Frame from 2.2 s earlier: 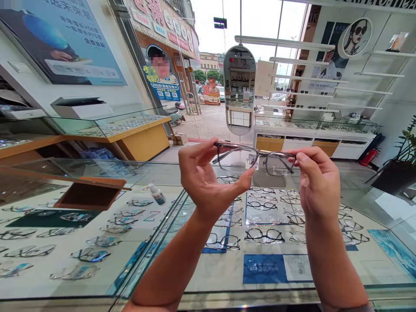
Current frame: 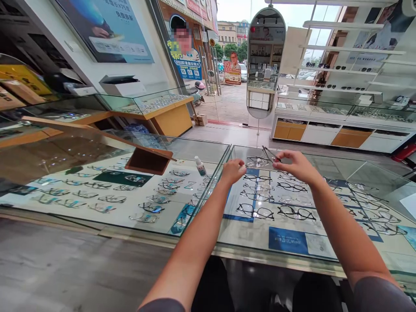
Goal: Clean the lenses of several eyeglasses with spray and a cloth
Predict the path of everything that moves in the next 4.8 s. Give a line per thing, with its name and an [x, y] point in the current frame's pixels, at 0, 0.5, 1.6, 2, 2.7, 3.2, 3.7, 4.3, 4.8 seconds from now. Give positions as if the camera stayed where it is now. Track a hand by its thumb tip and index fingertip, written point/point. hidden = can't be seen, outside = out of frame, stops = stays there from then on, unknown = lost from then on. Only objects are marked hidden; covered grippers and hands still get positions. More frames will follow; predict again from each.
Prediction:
dark-framed eyeglasses: [271, 157] [256, 163] [254, 161] [259, 159] stops
thin round metal eyeglasses: [257, 161] [257, 161] [257, 161] [261, 146] [294, 166] [292, 167] [287, 171] [277, 172] [276, 175]
left hand: [244, 168]/[243, 167] [238, 164]/[239, 164] [239, 163]/[239, 165] [239, 163]/[240, 164] [235, 162]/[235, 163] [232, 160]/[231, 163] [245, 158]/[241, 163] [274, 174]/[269, 175] [275, 178]/[268, 178]
right hand: [271, 164]/[274, 163] [261, 168]/[261, 170] [256, 162]/[258, 158] [259, 145]/[262, 149] [297, 162]/[296, 166] [296, 165]/[293, 170] [289, 166]/[287, 170] [279, 171]/[278, 172] [276, 174]/[276, 175]

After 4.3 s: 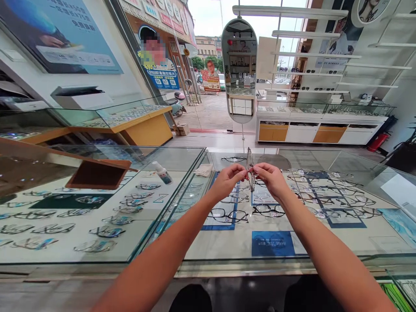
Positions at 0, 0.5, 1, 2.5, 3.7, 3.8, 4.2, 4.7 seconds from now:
thin round metal eyeglasses: [250, 169] [250, 173] [255, 172] [255, 172] [263, 160] [267, 157] [271, 154] [278, 149]
left hand: [248, 172]/[245, 175] [249, 176]/[244, 177] [234, 170]/[229, 172] [245, 177]/[248, 174] [236, 162]/[231, 164] [226, 158]/[222, 161] [182, 148]/[178, 151] [173, 169]/[158, 164]
right hand: [252, 168]/[253, 170] [250, 172]/[251, 173] [257, 170]/[259, 174] [257, 167]/[259, 170] [266, 158]/[267, 159] [270, 157]/[270, 157] [273, 155]/[274, 155] [274, 154]/[280, 154]

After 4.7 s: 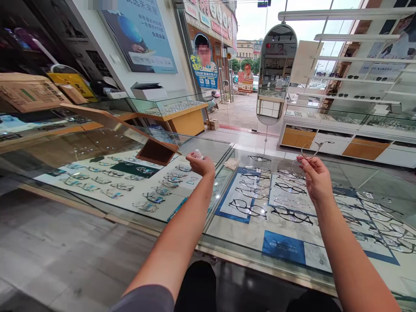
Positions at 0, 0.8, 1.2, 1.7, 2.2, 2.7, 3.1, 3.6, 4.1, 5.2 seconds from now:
thin round metal eyeglasses: [306, 157] [281, 171] [270, 176] [279, 169] [282, 168] [283, 169] [282, 168] [283, 169] [282, 169] [286, 167]
small spray bottle: [198, 158] [249, 165] [257, 172] [262, 176] [226, 163] [205, 155] stops
beige cleaning cloth: [231, 163] [231, 163] [231, 163] [231, 163] [231, 163] [231, 163] [231, 163] [231, 163] [233, 161] [278, 179]
left hand: [205, 158]/[196, 152] [247, 150]/[248, 172] [262, 164]/[257, 178] [267, 170]/[258, 183] unknown
right hand: [301, 161]/[306, 162] [278, 170]/[282, 174] [270, 177]/[272, 179] [280, 171]/[281, 174] [283, 169]/[285, 172] [284, 168]/[287, 172] [284, 168]/[286, 173] [284, 168]/[287, 173] [283, 168]/[286, 173] [287, 167]/[288, 171]

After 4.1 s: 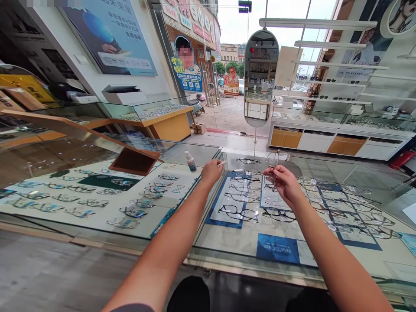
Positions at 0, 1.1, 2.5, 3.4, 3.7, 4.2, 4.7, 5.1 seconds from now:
beige cleaning cloth: [221, 165] [265, 181] [264, 187] stops
left hand: [222, 165]/[221, 164] [262, 174]/[267, 178] [269, 191]/[268, 189] [272, 190]/[269, 190] [272, 189]/[269, 188] [270, 183]/[268, 186] [265, 177]/[269, 188] [270, 189]/[270, 186]
right hand: [272, 169]/[276, 173] [275, 167]/[277, 171] [270, 171]/[271, 174] stops

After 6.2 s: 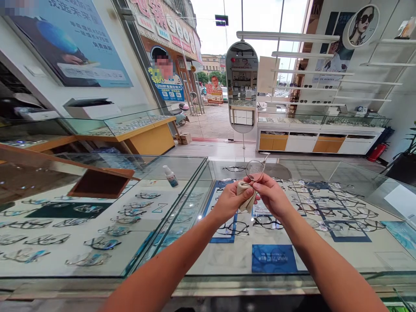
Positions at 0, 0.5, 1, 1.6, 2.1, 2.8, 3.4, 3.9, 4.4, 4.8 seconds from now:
thin round metal eyeglasses: [254, 180] [256, 176] [251, 179] [245, 187] [246, 185] [244, 188] [246, 186] [245, 188] stops
beige cleaning cloth: [246, 194] [241, 184] [239, 181] [239, 182] [240, 183] [237, 186] [238, 185] [239, 184] [238, 184] [234, 184]
left hand: [254, 188]/[254, 190] [237, 171]/[242, 176] [239, 171]/[240, 173] [238, 170]/[243, 172] [246, 182]/[246, 178] [248, 182]/[243, 184] [248, 188]/[248, 178] [248, 188]/[247, 178] [247, 184]/[244, 176] [241, 175]/[233, 170]
right hand: [251, 184]/[254, 184] [256, 180]/[259, 181] [252, 183]/[256, 185] [245, 193]/[252, 195] [247, 188]/[252, 193] [243, 193]/[246, 198] [247, 189]/[249, 193] [247, 190]/[251, 195] [243, 192]/[249, 196] [241, 192]/[247, 196]

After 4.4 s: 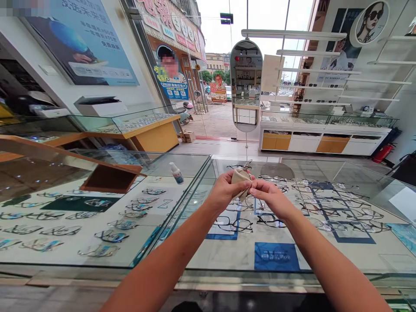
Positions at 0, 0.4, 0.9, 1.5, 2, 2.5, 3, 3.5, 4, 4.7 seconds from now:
thin round metal eyeglasses: [249, 185] [247, 186] [249, 182] [248, 186] [251, 181] [261, 175] [263, 174] [268, 168] [277, 149] [278, 154]
beige cleaning cloth: [242, 182] [238, 182] [244, 179] [242, 183] [236, 178] [212, 168] [210, 163] hidden hidden hidden
left hand: [252, 182]/[248, 174] [246, 173]/[237, 168] [251, 182]/[250, 169] [256, 185]/[245, 181] [233, 163]/[237, 174] [211, 157]/[210, 163] [216, 168]/[216, 169] [235, 162]/[233, 169] [224, 116]/[218, 154] [251, 146]/[247, 141]
right hand: [248, 190]/[253, 194] [246, 190]/[251, 194] [252, 185]/[254, 190] [250, 189]/[251, 194] [255, 183]/[255, 186] [263, 176]/[262, 177] [265, 175]/[265, 177] [271, 169]/[271, 170] [279, 142]/[281, 148] [278, 154]/[284, 161]

